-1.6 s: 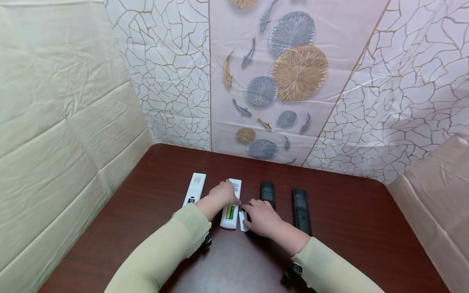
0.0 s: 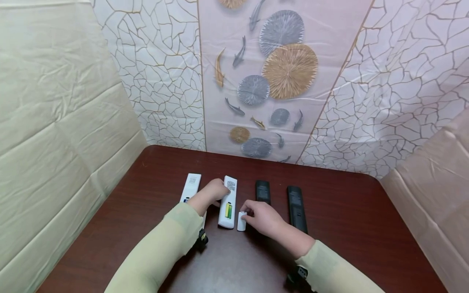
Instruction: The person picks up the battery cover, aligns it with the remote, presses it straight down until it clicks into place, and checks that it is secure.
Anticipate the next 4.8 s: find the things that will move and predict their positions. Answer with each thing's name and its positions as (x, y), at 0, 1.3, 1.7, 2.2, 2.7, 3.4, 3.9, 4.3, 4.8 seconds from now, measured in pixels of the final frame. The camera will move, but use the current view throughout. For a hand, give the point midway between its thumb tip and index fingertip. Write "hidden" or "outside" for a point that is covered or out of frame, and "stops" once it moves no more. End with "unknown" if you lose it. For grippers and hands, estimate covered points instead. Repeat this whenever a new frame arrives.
white remote control: (229, 202) (232, 194) (234, 194) (237, 195) stops
white battery cover: (242, 221) (251, 203) (244, 205) (239, 206) stops
left hand: (233, 190) (233, 174) (235, 174) (239, 175) stops
right hand: (245, 214) (257, 196) (251, 196) (245, 198) (244, 199) (244, 197) (249, 188) stops

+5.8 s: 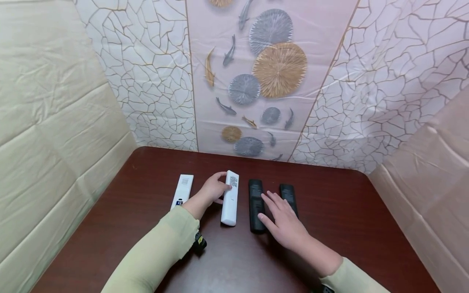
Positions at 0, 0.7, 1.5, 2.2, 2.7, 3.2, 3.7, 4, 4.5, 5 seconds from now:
left hand: (234, 179) (234, 182) (233, 185) (226, 197) (214, 192) (190, 185) stops
right hand: (264, 203) (270, 205) (267, 202) (260, 203) (250, 203) (226, 210) (207, 214) (201, 217) stops

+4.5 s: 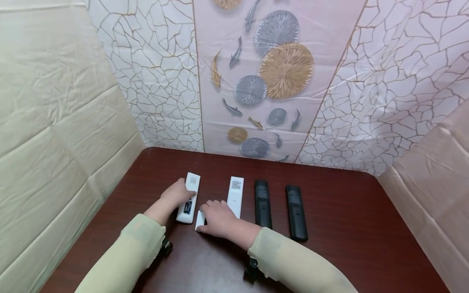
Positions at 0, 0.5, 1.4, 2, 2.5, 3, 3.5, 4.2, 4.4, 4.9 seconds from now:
white remote control: (189, 198) (189, 197) (201, 192) (206, 193) (210, 193) (211, 193) stops
white battery cover: (200, 221) (199, 224) (206, 207) (211, 207) (213, 207) (214, 207) stops
left hand: (194, 186) (194, 187) (204, 177) (211, 178) (216, 177) (219, 177) stops
right hand: (205, 219) (204, 215) (212, 200) (220, 197) (221, 197) (222, 198) stops

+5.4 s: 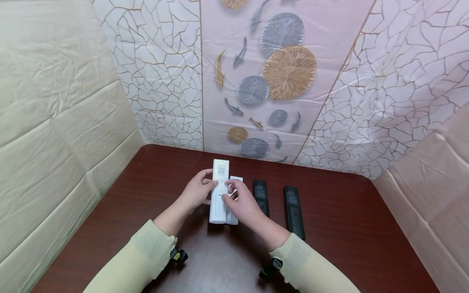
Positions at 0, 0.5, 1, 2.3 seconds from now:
right hand: (228, 189) (232, 182) (231, 182) (240, 187)

